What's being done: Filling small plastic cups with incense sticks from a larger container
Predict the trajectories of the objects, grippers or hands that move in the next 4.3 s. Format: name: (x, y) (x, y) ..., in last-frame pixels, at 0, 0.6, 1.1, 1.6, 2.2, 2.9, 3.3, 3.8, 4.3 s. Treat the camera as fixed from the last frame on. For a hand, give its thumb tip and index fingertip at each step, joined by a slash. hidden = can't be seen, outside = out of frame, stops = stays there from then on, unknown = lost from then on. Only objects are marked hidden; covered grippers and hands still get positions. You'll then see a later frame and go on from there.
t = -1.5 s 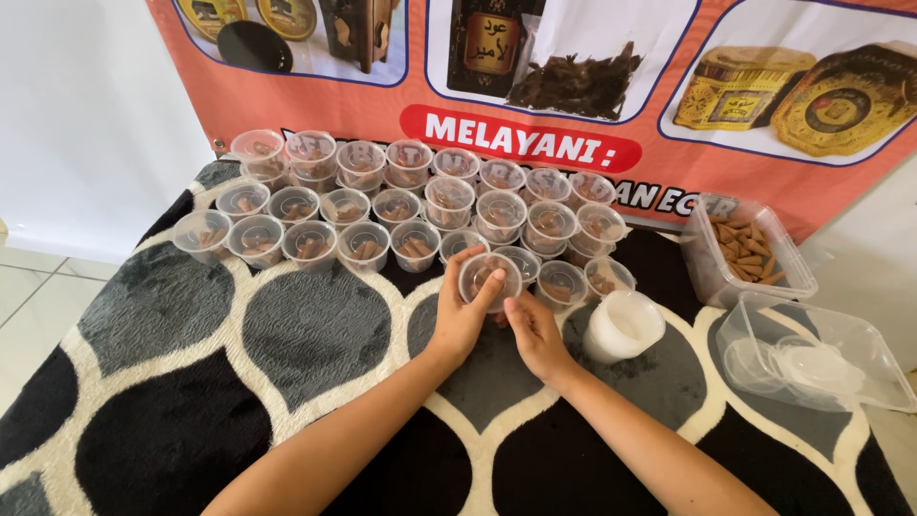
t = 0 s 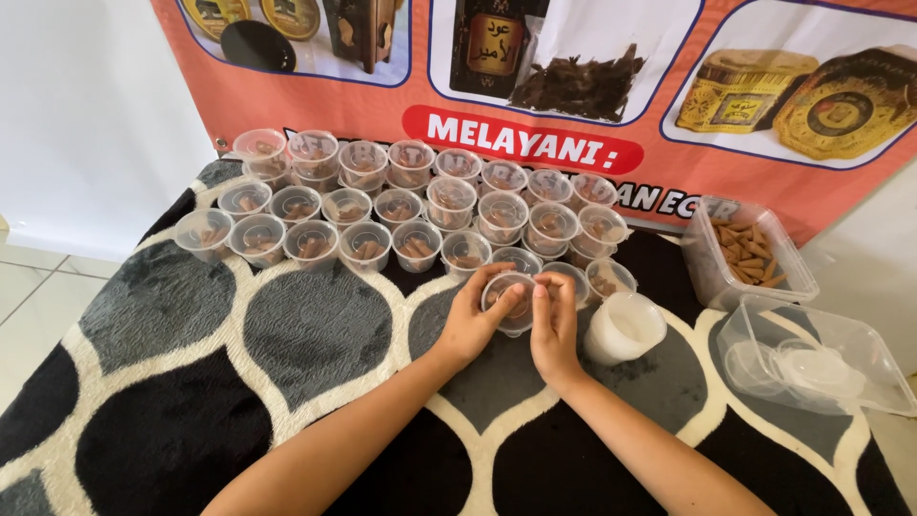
small lidded plastic cup of incense cones: (510, 301) (535, 293) (522, 286) (501, 296) (506, 301) (513, 305) (526, 300) (494, 288) (508, 307)
left hand: (526, 288)/(518, 264) (545, 321)/(527, 287) (520, 279)/(525, 274) (500, 278)/(504, 257) (509, 279)/(509, 267) (513, 289)/(499, 264) (529, 300)/(505, 269) (489, 271)/(483, 260) (506, 290)/(508, 282)
right hand: (542, 287)/(536, 279) (560, 293)/(559, 265) (542, 292)/(549, 281) (505, 304)/(512, 277) (512, 296)/(515, 286) (519, 297)/(517, 286) (549, 289)/(533, 276) (512, 290)/(514, 279) (522, 309)/(514, 282)

